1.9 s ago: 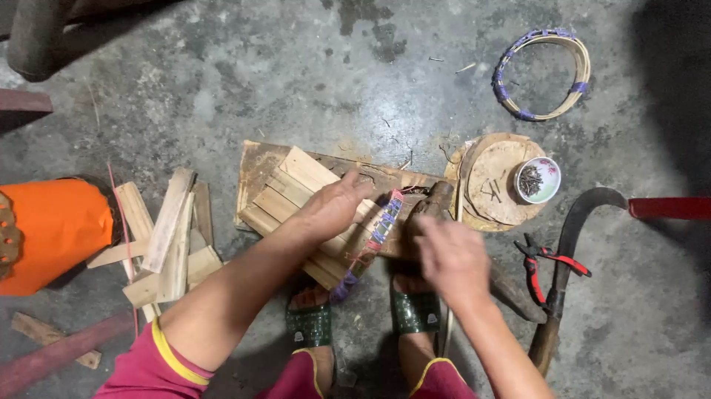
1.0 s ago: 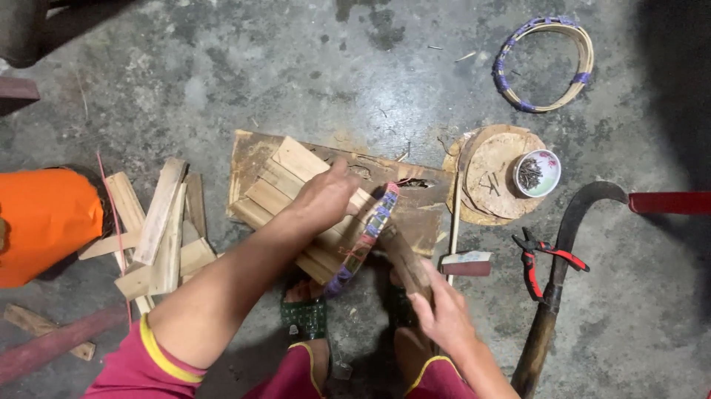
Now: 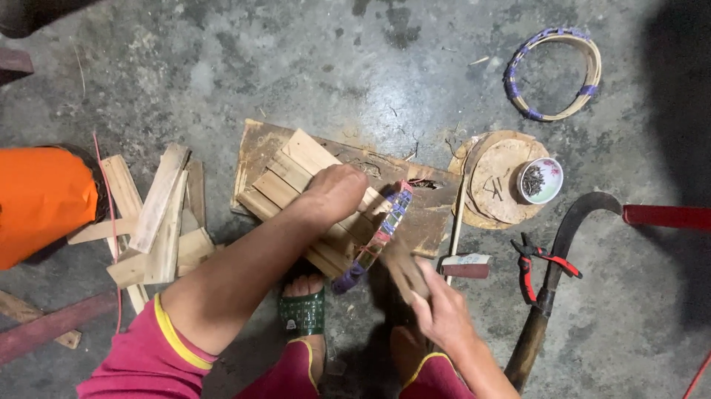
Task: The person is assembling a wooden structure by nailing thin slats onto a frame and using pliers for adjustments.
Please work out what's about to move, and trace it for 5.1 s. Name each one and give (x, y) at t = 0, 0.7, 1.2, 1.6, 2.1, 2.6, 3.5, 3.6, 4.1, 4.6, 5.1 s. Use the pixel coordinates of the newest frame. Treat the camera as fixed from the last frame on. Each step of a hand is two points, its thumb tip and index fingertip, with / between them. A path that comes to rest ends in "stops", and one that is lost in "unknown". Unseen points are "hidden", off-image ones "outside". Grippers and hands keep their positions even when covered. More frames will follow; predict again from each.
claw hammer: (407, 277) (457, 282) (395, 277) (395, 272) (400, 294) (429, 283) (435, 281) (437, 278) (438, 275) stops
left hand: (350, 188)/(347, 205) (348, 188)/(346, 206) (353, 184)/(347, 202) (352, 186)/(347, 199) (374, 165)/(350, 204) (369, 199)/(377, 201) (382, 195)/(381, 201) (381, 190)/(381, 201) (384, 179)/(374, 209) (382, 202)/(381, 206) (383, 181)/(365, 197)
right hand: (417, 289)/(416, 255) (441, 307)/(444, 278) (411, 278)/(411, 249) (412, 275)/(413, 249) (417, 305)/(424, 273) (430, 321)/(438, 290) (430, 313)/(432, 298) (431, 312)/(439, 285) (430, 308)/(438, 281) (433, 314)/(444, 283) (433, 311)/(445, 280)

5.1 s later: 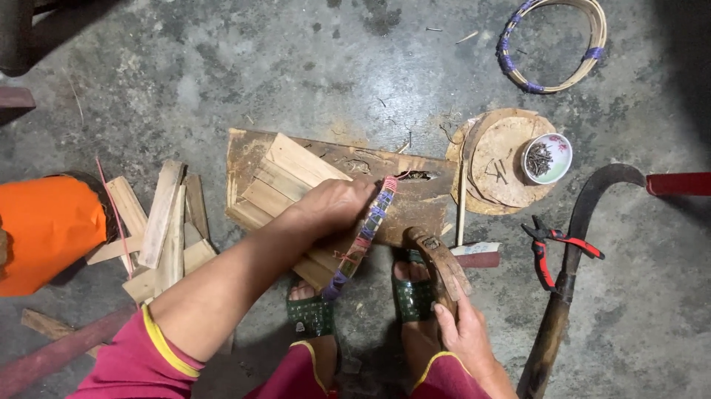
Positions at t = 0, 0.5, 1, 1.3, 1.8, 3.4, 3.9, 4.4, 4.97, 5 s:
wooden slat assembly with wrapped hoop: (313, 216) (314, 216) (311, 220) (318, 222) (315, 219) (334, 215) (326, 213) (322, 215) (313, 218) (313, 218)
claw hammer: (444, 274) (443, 273) (442, 272) (430, 245) (471, 242) (457, 244) (457, 244) (457, 244) (473, 249) (473, 254)
left hand: (372, 182)/(358, 199) (352, 209)/(366, 182) (376, 194)/(354, 219) (376, 191)/(361, 221) (371, 190)/(357, 214) (278, 175)/(277, 158) (352, 182)/(344, 186) (351, 182)/(340, 173) (346, 182)/(346, 181) (345, 184)/(344, 181)
right hand: (439, 308)/(450, 276) (438, 310)/(449, 279) (436, 303)/(448, 273) (446, 273)/(461, 247) (469, 272)/(485, 249) (365, 229)/(373, 191) (392, 215)/(391, 197) (414, 221)/(413, 205) (475, 276)/(489, 248) (477, 279)/(490, 252)

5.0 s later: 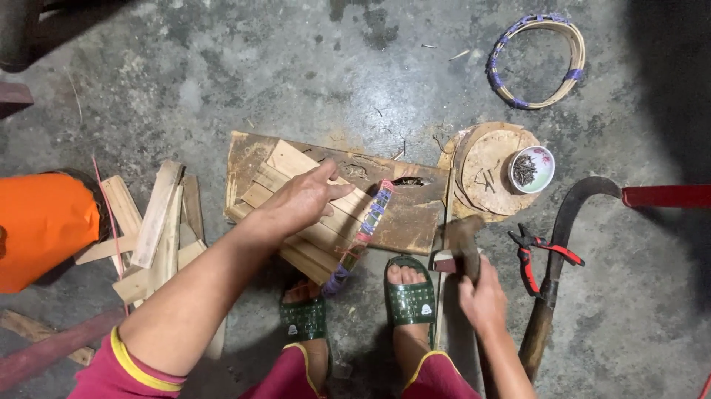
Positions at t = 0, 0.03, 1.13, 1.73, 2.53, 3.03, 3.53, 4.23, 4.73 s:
claw hammer: (467, 255) (467, 259) (390, 281) (417, 264) (382, 314) (385, 310) (386, 283) (383, 264) (384, 257)
left hand: (347, 184)/(346, 183) (346, 186)/(344, 183) (344, 189)/(337, 168) (349, 184)/(332, 163) (349, 185)/(336, 169) (351, 182)/(336, 169) (351, 180)/(339, 172) (344, 181)/(344, 181) (343, 183)/(343, 183)
right hand: (467, 282)/(482, 255) (470, 285)/(483, 259) (412, 294)/(413, 264) (421, 297)/(428, 263) (406, 315)/(406, 291) (401, 306)/(402, 281) (404, 293)/(398, 264) (390, 272)/(383, 246) (392, 271)/(389, 246)

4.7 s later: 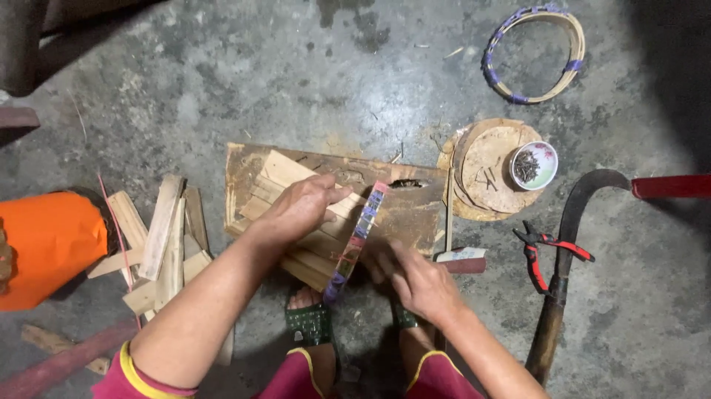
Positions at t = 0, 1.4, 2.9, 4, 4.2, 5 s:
claw hammer: (383, 263) (428, 254) (424, 267) (395, 279) (403, 277) (403, 266)
left hand: (340, 191)/(342, 190) (342, 193)/(330, 177) (339, 226)/(353, 199) (331, 220)/(355, 195) (339, 210)/(353, 193) (341, 213)/(348, 194)
right hand: (397, 273)/(394, 248) (428, 279)/(433, 254) (426, 294)/(436, 263) (407, 291)/(407, 265) (408, 280)/(398, 260) (404, 291)/(401, 254)

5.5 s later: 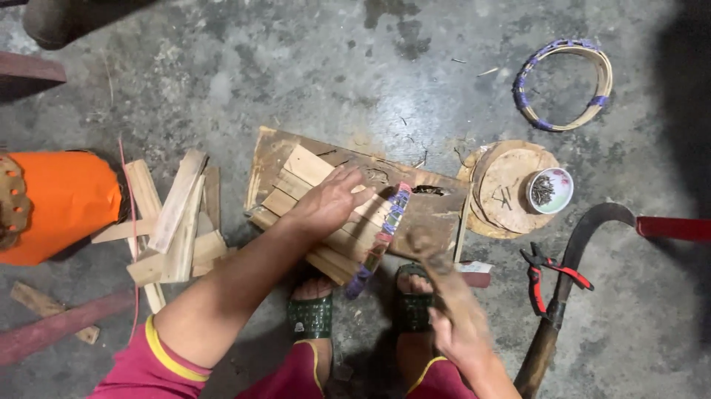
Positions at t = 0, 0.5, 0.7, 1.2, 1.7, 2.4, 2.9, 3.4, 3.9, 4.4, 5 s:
wooden slat assembly with wrapped hoop: (332, 219) (331, 219) (328, 222) (329, 221) (327, 230) (320, 252) (320, 253) (323, 262) (339, 231) (353, 229) (366, 229)
claw hammer: (450, 283) (424, 271) (426, 262) (454, 281) (491, 302) (500, 316) stops
left hand: (365, 201)/(373, 195) (365, 201)/(369, 191) (369, 194)/(366, 191) (362, 200)/(371, 192) (350, 222)/(372, 200) (350, 231)/(350, 226) (357, 244)/(350, 235) (350, 230)/(342, 230) (367, 199)/(360, 190) (356, 192)/(356, 179) (365, 199)/(364, 176)
right hand: (430, 298)/(432, 263) (419, 297)/(415, 251) (414, 280)/(411, 237) (431, 298)/(424, 251) (483, 326)/(504, 303) (369, 258)/(375, 236) (378, 241)/(379, 253) (394, 273)/(385, 250) (383, 265)/(374, 241) (412, 259)/(395, 229) (412, 257)/(396, 229)

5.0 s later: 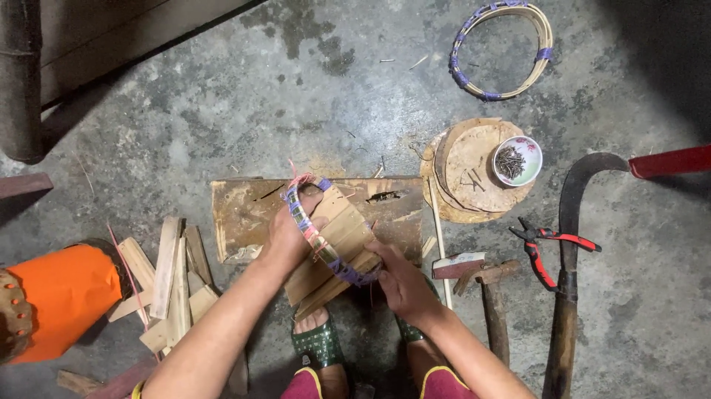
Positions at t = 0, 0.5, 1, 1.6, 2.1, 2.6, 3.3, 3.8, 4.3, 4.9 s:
wooden slat assembly with wrapped hoop: (332, 246) (323, 249) (318, 254) (323, 248) (322, 244) (317, 246) (317, 241) (308, 236) (311, 234) (313, 229)
left hand: (328, 216)/(324, 193) (322, 218)/(323, 205) (308, 228)/(302, 198) (316, 219)/(317, 199) (317, 226)/(313, 201) (270, 234)/(266, 226) (268, 281)/(279, 278) (262, 252)/(257, 241) (342, 217)/(347, 200) (347, 218)/(351, 201)
right hand: (377, 264)/(362, 239) (401, 281)/(393, 245) (476, 260)/(476, 240) (359, 274)/(361, 259) (351, 275)/(359, 271) (348, 273)/(357, 263) (371, 267)/(361, 255) (346, 276)/(352, 268) (351, 276)/(348, 264) (542, 198)/(544, 189)

